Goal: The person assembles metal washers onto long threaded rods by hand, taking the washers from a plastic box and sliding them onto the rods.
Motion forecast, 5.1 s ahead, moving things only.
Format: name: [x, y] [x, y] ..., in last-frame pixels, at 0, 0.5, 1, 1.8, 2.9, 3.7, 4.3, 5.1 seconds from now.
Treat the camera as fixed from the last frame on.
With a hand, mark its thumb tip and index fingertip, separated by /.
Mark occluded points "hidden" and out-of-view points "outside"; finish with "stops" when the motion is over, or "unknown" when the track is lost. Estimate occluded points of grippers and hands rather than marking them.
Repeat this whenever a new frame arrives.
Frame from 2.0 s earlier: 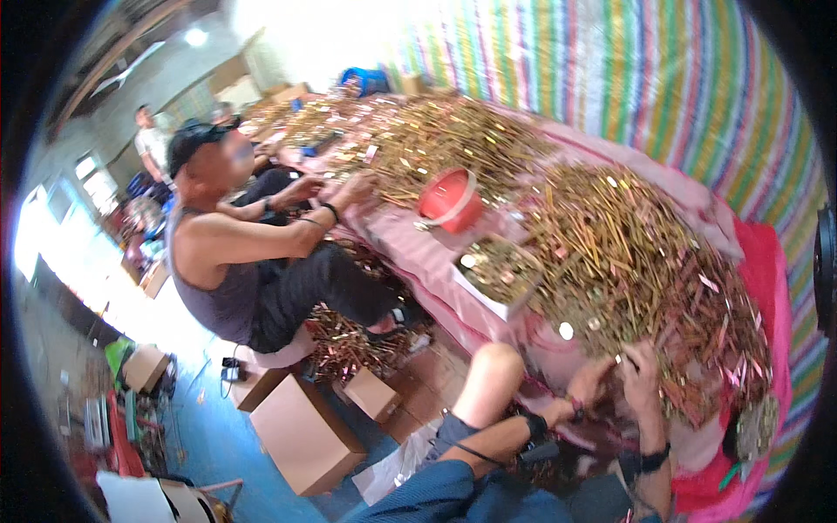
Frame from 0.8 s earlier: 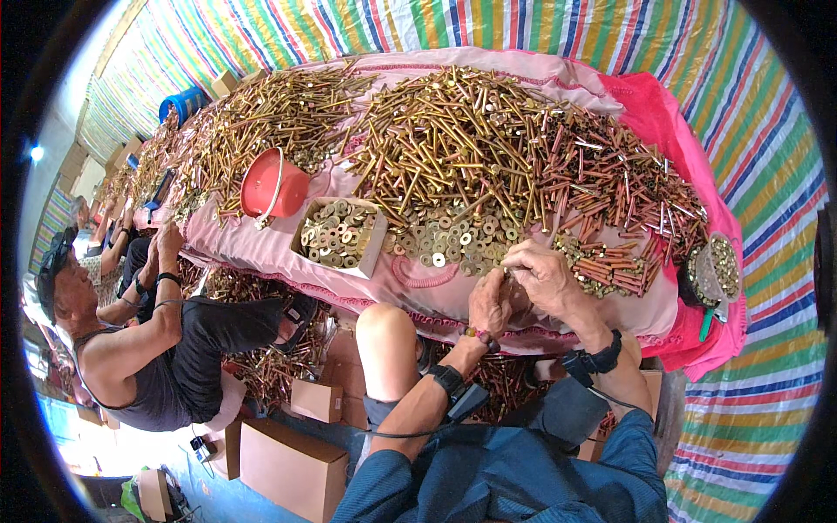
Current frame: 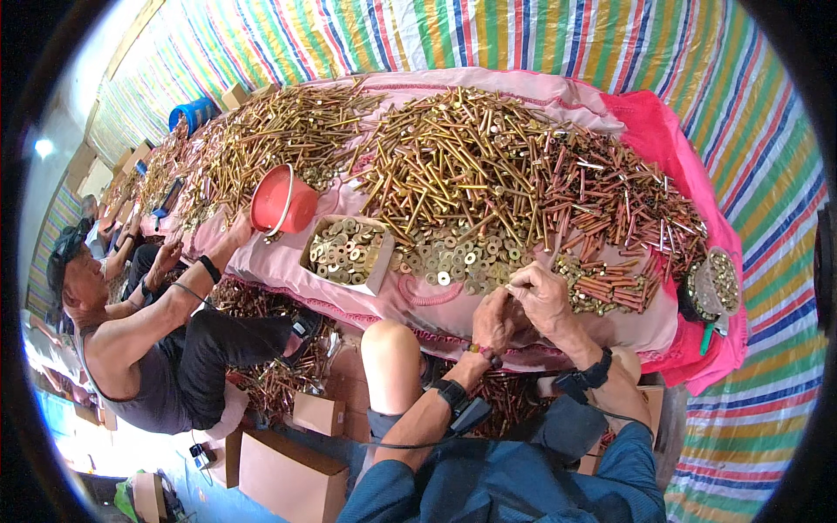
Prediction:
left hand: [508, 306]/[511, 293] [509, 308]/[511, 292] [509, 308]/[512, 290] [511, 312]/[513, 292] [496, 273]/[488, 270] [285, 382]/[275, 377] [346, 467]/[333, 467] [350, 468]/[331, 469]
right hand: [512, 289]/[515, 282] [514, 286]/[519, 277] [510, 291]/[522, 286] [507, 290]/[520, 284] [508, 355]/[517, 354] [549, 319]/[567, 319] [547, 296]/[559, 298] [491, 292]/[501, 290]

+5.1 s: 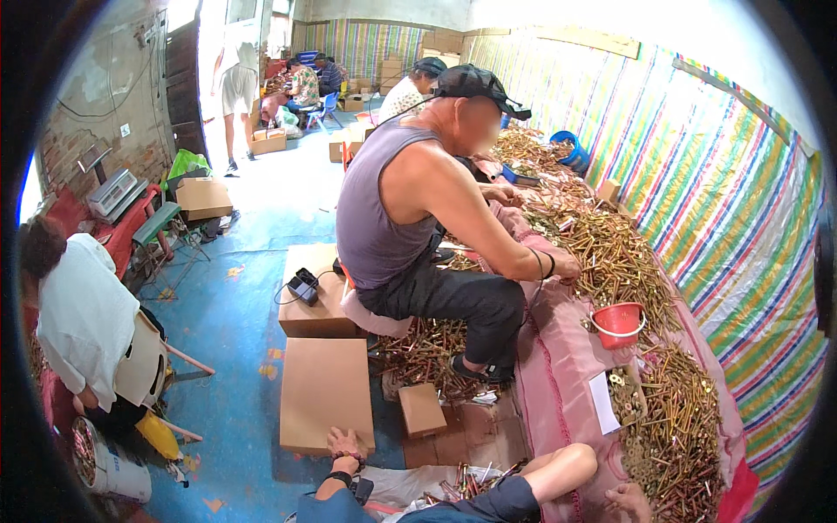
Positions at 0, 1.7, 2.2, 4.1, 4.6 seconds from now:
left hand: [364, 452]/[351, 433] [347, 443]/[335, 434] [343, 440]/[330, 422] [356, 448]/[339, 428] [391, 399]/[368, 386]
right hand: [608, 494]/[608, 499] [617, 440]/[610, 440] [588, 439]/[579, 447] unknown

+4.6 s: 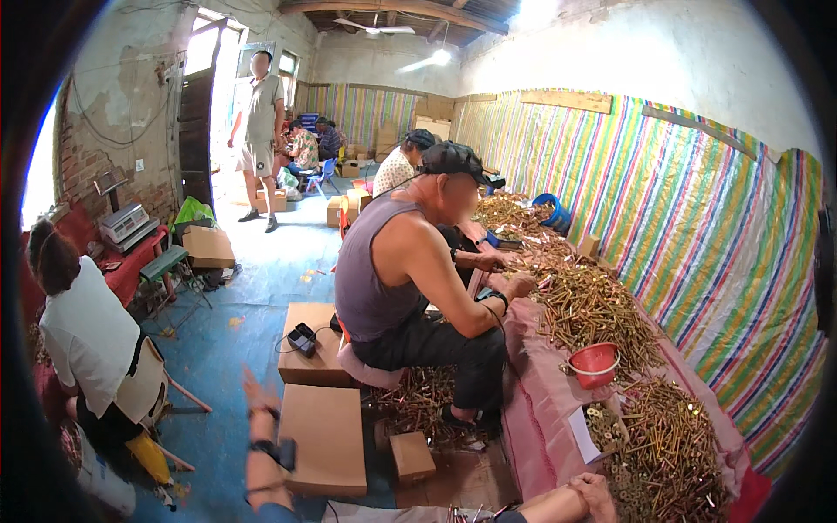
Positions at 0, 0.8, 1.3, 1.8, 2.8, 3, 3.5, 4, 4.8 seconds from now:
left hand: [420, 429]/[400, 414] [380, 292]/[366, 253] [609, 413]/[611, 374] [508, 180]/[492, 179] outside/[549, 518] outside/[552, 521] outside/[581, 514] outside [588, 512]/[593, 493]
right hand: [602, 488]/[600, 491] [598, 498]/[595, 501] [603, 501]/[597, 506] [598, 507]/[592, 512] [609, 502]/[604, 505] [608, 507]/[604, 510] [608, 504]/[603, 508] [608, 505]/[604, 508] outside/[603, 516]

